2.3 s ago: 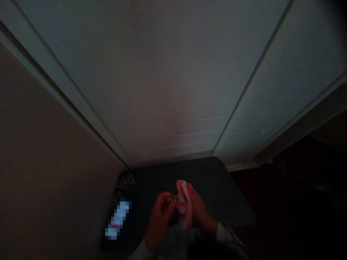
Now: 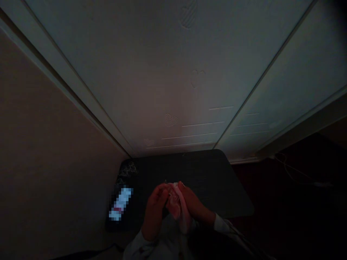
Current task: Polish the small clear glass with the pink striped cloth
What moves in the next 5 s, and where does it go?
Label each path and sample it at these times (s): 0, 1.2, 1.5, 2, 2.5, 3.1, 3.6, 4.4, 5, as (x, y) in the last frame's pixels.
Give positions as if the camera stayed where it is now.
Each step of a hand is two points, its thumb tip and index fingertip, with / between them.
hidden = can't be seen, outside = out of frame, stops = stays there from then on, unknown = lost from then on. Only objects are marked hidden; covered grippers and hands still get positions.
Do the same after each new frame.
pink striped cloth: (179, 203) (182, 193) (183, 196) (183, 196) (183, 196) (183, 195) (184, 191) (179, 190) (179, 190)
small clear glass: (171, 194) (176, 197) (178, 197) (178, 199) (178, 197) (179, 192) (174, 191) (175, 199) (175, 200)
left hand: (167, 189)/(169, 188) (173, 196)/(177, 194) (178, 199)/(179, 194) (179, 202)/(178, 195) (177, 204)/(180, 198) (179, 201)/(182, 196) (175, 196)/(176, 194) (178, 201)/(177, 198) (180, 204)/(178, 201)
right hand: (177, 183)/(170, 191) (183, 177)/(180, 188) (182, 179)/(181, 189) (183, 177)/(181, 190) (181, 179)/(182, 191) (186, 176)/(182, 188) (191, 173)/(181, 175) (177, 185)/(173, 184) (177, 191)/(175, 187)

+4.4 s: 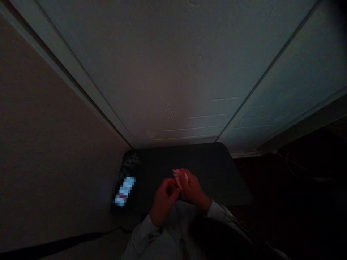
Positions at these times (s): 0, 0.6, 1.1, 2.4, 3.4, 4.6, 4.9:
pink striped cloth: (180, 178) (181, 179) (181, 182) (187, 186) (188, 186) (185, 181) (187, 183)
left hand: (179, 188)/(178, 185) (181, 191)/(179, 189) (179, 192)/(178, 192) (177, 189)/(177, 186) (176, 187)/(176, 186) (183, 195)/(182, 192) (183, 196)/(182, 194)
right hand: (179, 173)/(175, 173) (178, 179)/(177, 176) (179, 174)/(178, 174) (183, 170)/(182, 174) (184, 169)/(183, 174) (184, 169)/(182, 175) (188, 167)/(186, 176)

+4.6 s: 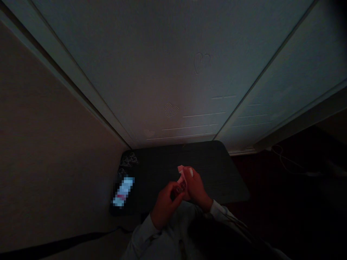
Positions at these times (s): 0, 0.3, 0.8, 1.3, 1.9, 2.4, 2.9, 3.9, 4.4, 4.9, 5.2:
pink striped cloth: (184, 180) (186, 181) (189, 182) (191, 185) (194, 184) (181, 183) (179, 182) (183, 183) (185, 184) (179, 182) (182, 185)
left hand: (183, 193)/(182, 191) (183, 195)/(182, 192) (183, 196)/(182, 192) (184, 200)/(183, 194) (179, 195)/(179, 191) (176, 190)/(176, 186) (181, 198)/(180, 194) (181, 198)/(180, 193) (177, 194)/(177, 191) (181, 199)/(180, 196) (182, 199)/(181, 197)
right hand: (183, 168)/(182, 174) (187, 166)/(186, 174) (190, 164)/(189, 175) (191, 165)/(194, 180) (192, 163)/(197, 176) (185, 169)/(178, 175) (178, 172)/(178, 183) unknown

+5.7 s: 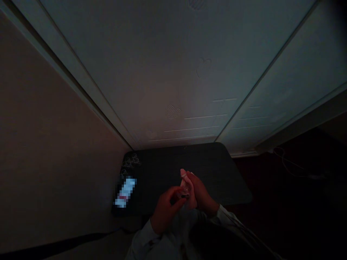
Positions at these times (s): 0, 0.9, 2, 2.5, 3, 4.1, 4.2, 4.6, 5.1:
pink striped cloth: (188, 188) (183, 179) (188, 180) (191, 183) hidden (191, 184) (191, 184) (193, 185) (193, 186)
small clear glass: (184, 193) (179, 190) (182, 190) (183, 192) (180, 185) (187, 189) (187, 189) (184, 191) (183, 192)
left hand: (184, 199)/(184, 189) (181, 196)/(178, 192) (182, 191)/(181, 196) (182, 191)/(181, 196) (175, 186)/(176, 193) (188, 197)/(186, 194) stops
right hand: (186, 171)/(185, 180) (181, 174)/(179, 180) (188, 168)/(187, 177) (192, 168)/(193, 178) unknown

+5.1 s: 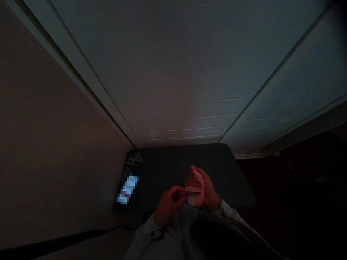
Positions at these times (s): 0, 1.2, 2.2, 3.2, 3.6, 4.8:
pink striped cloth: (196, 188) (186, 185) (187, 185) (190, 185) (194, 184) (177, 186)
small clear glass: (185, 193) (181, 185) (187, 185) (186, 194) (183, 190) (173, 182)
left hand: (188, 199)/(187, 194) (181, 190)/(183, 184) (172, 189)/(175, 186) (190, 198)/(190, 193) (188, 195)/(183, 187) (171, 183)/(171, 179)
right hand: (193, 167)/(195, 176) (189, 167)/(181, 170) (191, 171)/(181, 182) (190, 168)/(190, 180) (194, 165)/(196, 178) (174, 193)/(171, 179)

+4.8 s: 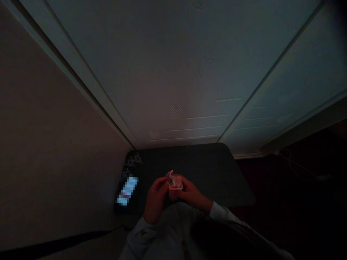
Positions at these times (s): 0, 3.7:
pink striped cloth: (175, 185) (186, 183)
right hand: (172, 192)/(170, 178) (187, 167)/(185, 186)

